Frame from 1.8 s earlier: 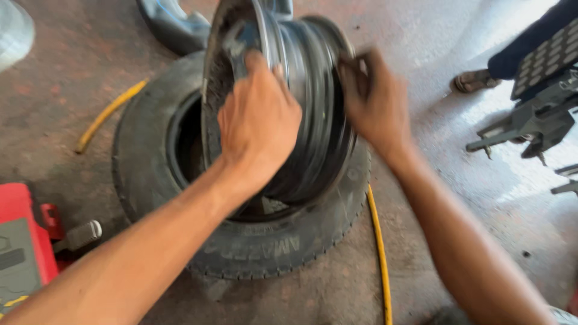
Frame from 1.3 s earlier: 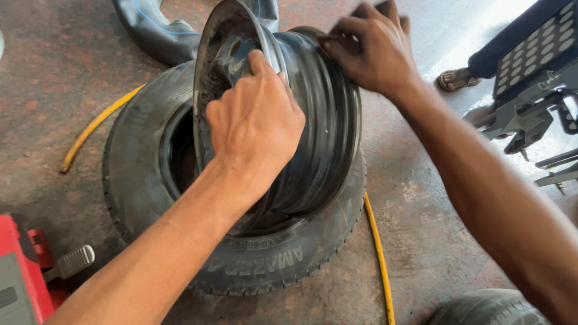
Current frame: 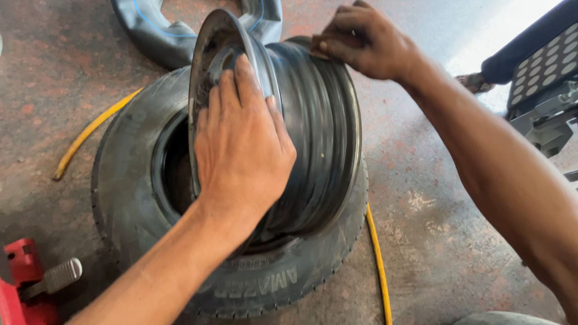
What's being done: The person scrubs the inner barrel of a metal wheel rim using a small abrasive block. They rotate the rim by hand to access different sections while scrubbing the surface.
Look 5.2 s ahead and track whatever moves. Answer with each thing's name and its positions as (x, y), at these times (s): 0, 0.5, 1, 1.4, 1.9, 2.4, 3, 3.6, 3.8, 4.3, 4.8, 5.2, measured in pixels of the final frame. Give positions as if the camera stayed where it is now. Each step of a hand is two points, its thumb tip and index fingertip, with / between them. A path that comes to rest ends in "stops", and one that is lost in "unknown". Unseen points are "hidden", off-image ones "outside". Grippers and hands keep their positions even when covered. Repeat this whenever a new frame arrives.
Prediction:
dark steel wheel rim: (275, 131) (275, 128) (274, 127) (276, 135) (278, 137) (282, 142) (283, 136) (283, 138) (278, 142) (280, 134) (267, 138) (265, 143)
small brown abrasive block: (321, 47) (316, 47) (334, 133) (331, 144) (371, 125) (360, 116) (354, 118) (349, 98) (351, 112) (343, 109) (382, 127) (339, 185)
left hand: (273, 100)/(239, 56) (272, 102)/(237, 55) (268, 99)/(235, 53) (268, 99)/(233, 52) (261, 95)/(230, 51) (262, 99)/(230, 53) (258, 94)/(228, 56) (257, 101)/(229, 56) (258, 102)/(227, 58) (263, 97)/(231, 54) (266, 104)/(233, 60) (265, 105)/(233, 58)
right hand: (325, 50)/(329, 46) (319, 53)/(321, 51) (335, 137)/(339, 130) (331, 153)/(333, 142) (374, 127)/(374, 107) (368, 135)/(358, 106) (376, 138)/(358, 111) (361, 116)/(342, 90) (370, 129)/(348, 104) (369, 123)/(335, 104) (366, 169)/(339, 136) (357, 206)/(338, 168)

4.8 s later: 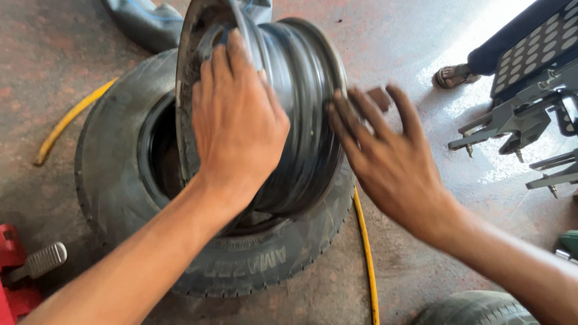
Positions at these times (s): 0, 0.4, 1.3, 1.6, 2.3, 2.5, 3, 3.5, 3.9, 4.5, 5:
dark steel wheel rim: (264, 108) (262, 114) (262, 109) (266, 114) (256, 111) (261, 108) (261, 121) (259, 108) (263, 108) (268, 105) (266, 100)
small brown abrasive block: (375, 100) (334, 158) (346, 117) (332, 20) (338, 164) (338, 159) (331, 149) (339, 117) (337, 108) (319, 25) (338, 125)
left hand: (262, 74)/(230, 28) (261, 75)/(230, 26) (273, 76)/(235, 25) (276, 83)/(240, 30) (267, 141)/(246, 114) (264, 164)/(243, 155) (258, 91)/(225, 80) (263, 88)/(226, 69) (260, 90)/(227, 77) (264, 86)/(234, 77) (266, 165)/(238, 152)
right hand: (360, 143)/(334, 111) (351, 179)/(333, 141) (342, 111)/(357, 113) (339, 37)/(346, 33) (333, 154)/(341, 156) (328, 151)/(339, 157) (331, 136)/(339, 130) (333, 113)/(347, 110) (329, 103)/(346, 102) (311, 36)/(320, 35) (333, 130)/(342, 125)

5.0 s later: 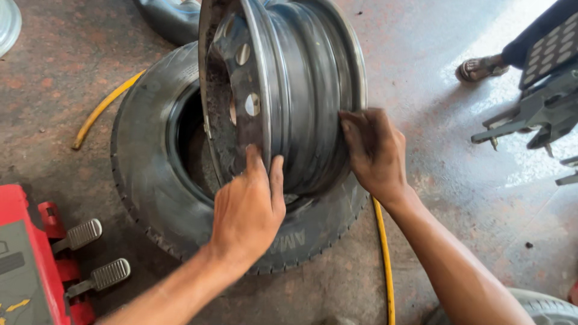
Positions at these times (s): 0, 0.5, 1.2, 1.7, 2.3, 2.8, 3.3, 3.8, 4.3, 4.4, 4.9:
dark steel wheel rim: (282, 92) (277, 105) (282, 99) (284, 99) (275, 95) (284, 106) (281, 98) (274, 94) (280, 100) (282, 97) (286, 102)
small brown abrasive block: (351, 119) (357, 120) (338, 16) (345, 34) (349, 83) (357, 114) (356, 108) (355, 94) (345, 52) (336, 21) (377, 196)
left hand: (281, 155)/(253, 143) (281, 68)/(262, 73) (284, 74)/(266, 79) (285, 80)/(264, 83) (284, 83)/(262, 83) (285, 127)/(259, 114) (282, 67)/(247, 39) (286, 78)/(246, 8) (285, 87)/(251, 7) (286, 84)/(253, 4) (282, 64)/outside
right hand: (346, 124)/(355, 119) (346, 105)/(359, 103) (337, 32)/(353, 29) (337, 45)/(357, 41) (338, 86)/(357, 83) (352, 116)/(359, 113) (350, 99)/(362, 94) (344, 81)/(360, 79) (335, 57)/(355, 57) (338, 37)/(355, 37) (367, 197)/(367, 192)

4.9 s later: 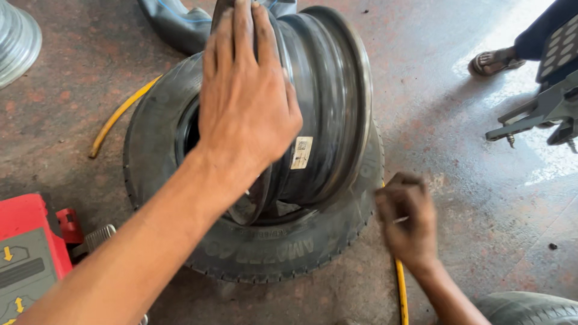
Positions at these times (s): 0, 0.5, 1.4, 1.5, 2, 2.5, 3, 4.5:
dark steel wheel rim: (289, 108) (281, 127) (271, 118) (276, 122) (282, 112) (290, 104) (292, 104) (304, 114)
small brown abrasive block: (388, 197) (386, 161) (391, 75) (419, 94) (344, 136) (271, 141) (257, 80) (288, 247)
left hand: (284, 72)/(255, 3) outside (216, 12)/(200, 30) (218, 22)/(196, 31) (257, 167)/(269, 55) (230, 55)/(206, 7) (224, 58)/(206, 14) (212, 43)/(217, 34)
right hand: (378, 199)/(378, 194) (374, 158)/(383, 153) (383, 74)/(372, 60) (401, 86)/(401, 64) (351, 145)/(356, 132) (276, 154)/(271, 126) (274, 123)/(265, 95) (304, 246)/(288, 222)

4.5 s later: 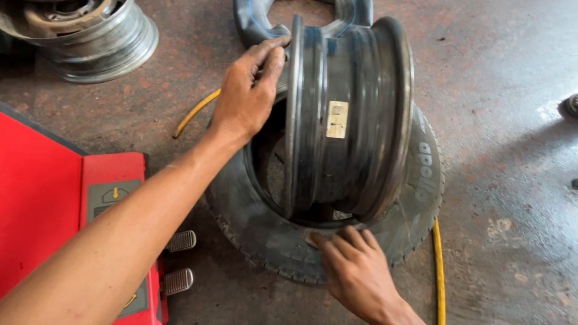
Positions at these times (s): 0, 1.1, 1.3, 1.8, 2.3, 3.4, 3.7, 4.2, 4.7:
dark steel wheel rim: (348, 119) (339, 132) (345, 122) (347, 115) (344, 115) (348, 111) (346, 110) (340, 110) (341, 110)
small brown abrasive block: (313, 239) (354, 65) (318, 73) (295, 61) (300, 102) (288, 66) (293, 53) (298, 63) (299, 91)
left hand: (279, 51)/(285, 45) (317, 80)/(302, 88) (320, 107)/(301, 105) (314, 128)/(299, 119) (315, 143)/(279, 109) (311, 134)/(270, 86) (311, 131)/(267, 88) (312, 132)/(287, 91) (312, 132)/(286, 90)
right hand: (329, 243)/(317, 216) (364, 68)/(357, 50) (336, 87)/(318, 65) (322, 107)/(291, 67) (329, 121)/(298, 79) (323, 110)/(285, 67) (315, 98)/(291, 54) (329, 93)/(297, 55) (332, 101)/(295, 61)

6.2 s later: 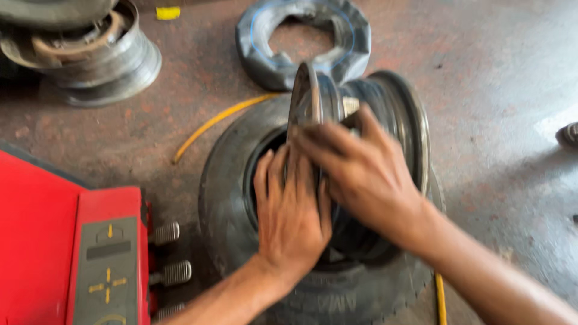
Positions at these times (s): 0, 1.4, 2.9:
dark steel wheel rim: (359, 162) (354, 154) (348, 148)
small brown abrasive block: (298, 137) (309, 120) (306, 100)
right hand: (334, 149)/(296, 117) (343, 135)/(311, 103) (343, 119)/(306, 82)

